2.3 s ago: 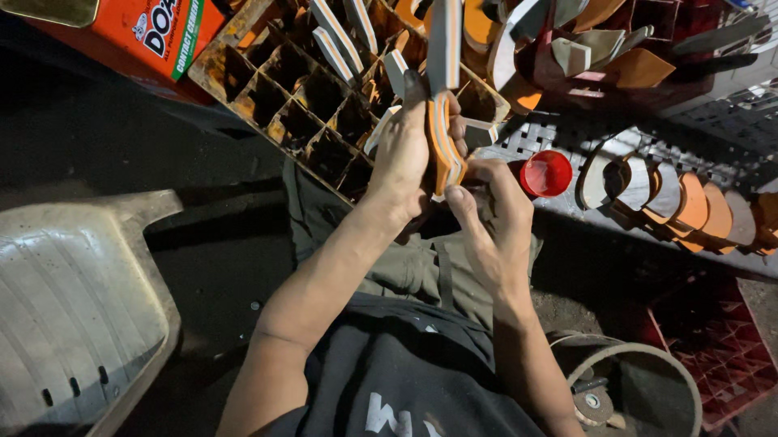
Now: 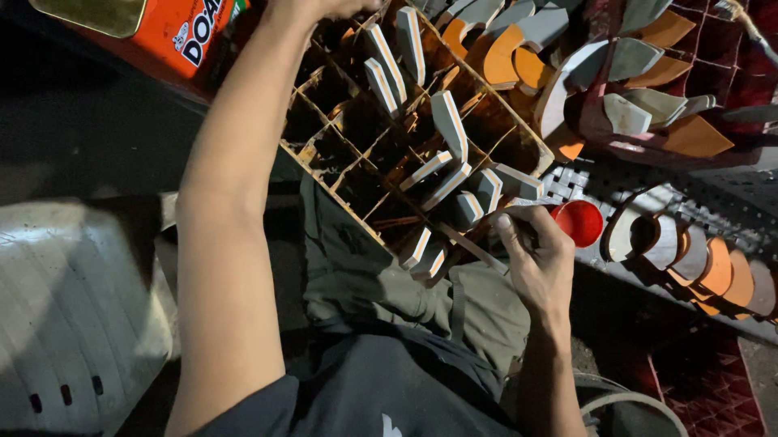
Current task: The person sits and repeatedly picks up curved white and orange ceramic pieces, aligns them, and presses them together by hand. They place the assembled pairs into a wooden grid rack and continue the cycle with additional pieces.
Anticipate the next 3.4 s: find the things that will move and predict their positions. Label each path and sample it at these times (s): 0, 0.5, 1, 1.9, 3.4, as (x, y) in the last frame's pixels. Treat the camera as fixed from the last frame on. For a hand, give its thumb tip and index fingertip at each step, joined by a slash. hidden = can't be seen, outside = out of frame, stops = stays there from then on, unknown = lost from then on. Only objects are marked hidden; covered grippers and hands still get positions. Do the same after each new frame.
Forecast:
curved orange pieces: hidden hidden (450, 39) (553, 117) (560, 113)
curved grey-white layered piece: (411, 46) (411, 46) (411, 46) (423, 30) (607, 53)
left hand: (366, 4)/(356, 3) (360, 7)/(355, 2) (395, 8)/outside outside (564, 137)/(538, 108)
right hand: (499, 220)/(501, 219) (502, 220)/(503, 219) (513, 147)/(522, 103) (513, 178)/(541, 118) (539, 172)/(586, 124)

